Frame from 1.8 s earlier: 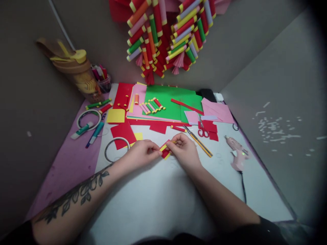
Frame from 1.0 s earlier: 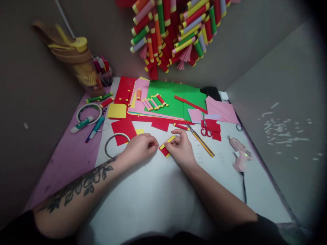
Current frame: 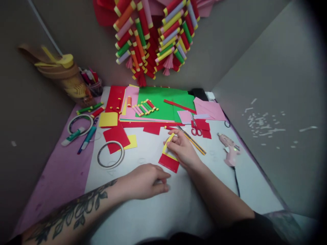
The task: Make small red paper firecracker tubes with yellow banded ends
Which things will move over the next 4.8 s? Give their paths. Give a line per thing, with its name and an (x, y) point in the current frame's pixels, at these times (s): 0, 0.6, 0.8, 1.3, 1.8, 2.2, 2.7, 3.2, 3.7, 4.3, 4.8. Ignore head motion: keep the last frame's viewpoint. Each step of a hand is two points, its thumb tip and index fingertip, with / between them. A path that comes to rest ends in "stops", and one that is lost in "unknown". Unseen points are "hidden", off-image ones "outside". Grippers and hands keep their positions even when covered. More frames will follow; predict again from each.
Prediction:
red paper rectangle with yellow edging: (169, 162) (170, 163) (162, 155) (160, 151) stops
narrow yellow paper strip: (169, 142) (184, 133) (184, 134) (168, 148) (163, 154) stops
left hand: (168, 188)/(172, 184) (165, 159)/(168, 155) (154, 151)/(155, 152) (154, 154)/(158, 156) (154, 158)/(158, 160) stops
right hand: (169, 143)/(173, 134) (182, 135)/(186, 130) (183, 136)/(187, 131) (166, 152)/(169, 143) (163, 158)/(166, 147) (162, 158)/(165, 148) (163, 158)/(165, 148) (163, 157)/(165, 147) (163, 157)/(165, 147) (163, 152)/(165, 145) (167, 148)/(168, 140)

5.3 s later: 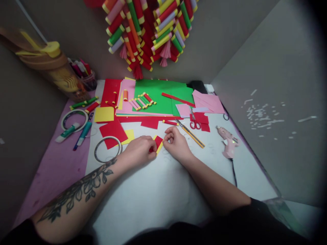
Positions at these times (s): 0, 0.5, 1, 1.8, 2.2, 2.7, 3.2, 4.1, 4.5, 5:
red paper rectangle with yellow edging: (158, 143) (159, 142) (157, 143) (154, 138) (151, 139) (149, 137) (150, 140) (155, 143) (160, 145) (143, 137)
narrow yellow paper strip: (160, 147) (161, 144) (159, 147) (158, 136) (156, 140) (152, 139) (154, 141) (158, 147) (163, 148) (143, 144)
red-handled scissors: (194, 121) (194, 121) (194, 121) (194, 121) (192, 117) (190, 120) (192, 111) (182, 125) (172, 136) (166, 158)
left hand: (154, 153)/(155, 153) (154, 153)/(153, 152) (152, 153)/(154, 147) (149, 130)/(147, 129) (149, 131)/(148, 127) (149, 133)/(150, 132) (150, 131)/(150, 134) (156, 138)/(157, 138) (161, 142)/(163, 145) (147, 130)/(149, 122)
right hand: (165, 142)/(166, 134) (161, 146)/(163, 136) (165, 140)/(166, 132) (167, 140)/(167, 136) (193, 123)/(196, 126) (193, 125)/(192, 124) (204, 120)/(207, 111) (180, 130)/(173, 132) (166, 143)/(167, 145) (164, 170)/(167, 168)

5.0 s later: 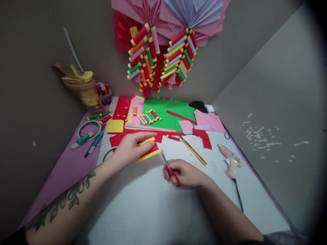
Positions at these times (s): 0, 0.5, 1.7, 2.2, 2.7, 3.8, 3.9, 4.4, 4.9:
red paper rectangle with yellow edging: (150, 148) (151, 150) (157, 145) (160, 150) (152, 138) (141, 133) stops
narrow yellow paper strip: (150, 155) (151, 157) (153, 150) (161, 144) (158, 142) (143, 139) stops
red-handled scissors: (170, 170) (168, 171) (197, 138) (195, 132) (193, 131) (157, 156) (157, 156) (158, 155) (158, 154)
left hand: (155, 143)/(157, 136) (155, 146)/(157, 141) (153, 140)/(151, 136) (165, 154)/(160, 150) (157, 142)/(154, 142) (150, 138)/(143, 131) stops
right hand: (167, 182)/(171, 182) (169, 181)/(170, 184) (199, 141)/(197, 137) (174, 151)/(174, 156) (191, 135)/(194, 138) (152, 167)/(156, 163) (152, 167)/(155, 163) (153, 165)/(156, 162) (154, 164)/(157, 164)

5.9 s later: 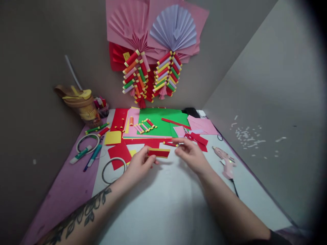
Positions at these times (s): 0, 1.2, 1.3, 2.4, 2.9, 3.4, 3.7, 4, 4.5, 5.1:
red paper tube with yellow ends: (170, 144) (170, 144) (170, 144) (168, 143) (158, 158) (157, 157) (159, 158) (160, 157) (158, 154) (160, 156)
left hand: (157, 156)/(155, 157) (155, 155)/(156, 157) (155, 158)/(157, 157) (147, 160)/(151, 142) (155, 152)/(155, 150) (155, 156)/(153, 151) (157, 158)/(156, 154) (159, 158)/(158, 150) (155, 155)/(155, 152) (157, 157)/(153, 157)
right hand: (175, 149)/(173, 142) (168, 156)/(167, 156) (169, 155)/(168, 155) (172, 143)/(171, 141) (163, 158)/(159, 157) (165, 157)/(161, 152) (164, 157)/(164, 154) (165, 154)/(166, 153) (163, 156)/(164, 152) (162, 156)/(162, 154)

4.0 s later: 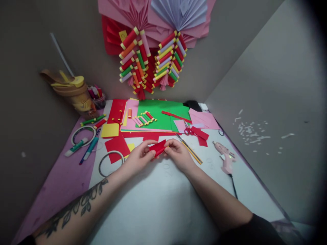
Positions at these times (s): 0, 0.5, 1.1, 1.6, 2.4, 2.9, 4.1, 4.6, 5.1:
red paper rectangle with yellow edging: (158, 148) (157, 144) (159, 147) (162, 152) (162, 152) (164, 152) (164, 153) (159, 155) (158, 153)
left hand: (158, 153)/(157, 144) (154, 149)/(154, 146) (156, 151)/(152, 151) (157, 154)/(159, 153) (157, 155)/(160, 151) (156, 153)/(158, 151) (156, 155)/(159, 153) (155, 155)/(156, 152) (155, 153)/(156, 148)
right hand: (164, 149)/(166, 147) (162, 150)/(163, 146) (161, 151)/(162, 148) (162, 152)/(165, 150) (166, 150)/(166, 148) (162, 153)/(163, 149) (165, 156)/(164, 153) (168, 161)/(164, 158) (164, 156)/(162, 154)

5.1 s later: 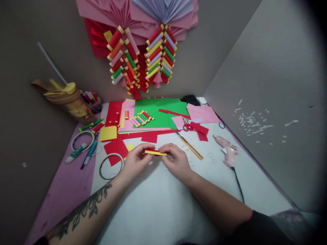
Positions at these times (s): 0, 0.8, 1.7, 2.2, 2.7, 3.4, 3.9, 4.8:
red paper rectangle with yellow edging: (156, 152) (153, 149) (158, 149) (155, 151) (155, 159) (156, 158) (157, 155) (158, 161)
red paper tube with yellow ends: (153, 150) (155, 151) (161, 148) (158, 149) (159, 149) (159, 151) stops
left hand: (153, 153)/(154, 148) (153, 152)/(147, 139) (146, 151)/(151, 147) (155, 153)/(154, 143) (156, 156)/(156, 158) (156, 154)/(157, 156) (156, 154)/(156, 149) (155, 155)/(155, 152)
right hand: (162, 155)/(159, 154) (157, 156)/(155, 151) (166, 150)/(162, 142) (163, 151)/(159, 145) (163, 152)/(159, 147) (161, 152)/(158, 148) (162, 152)/(160, 150) (162, 154)/(158, 152)

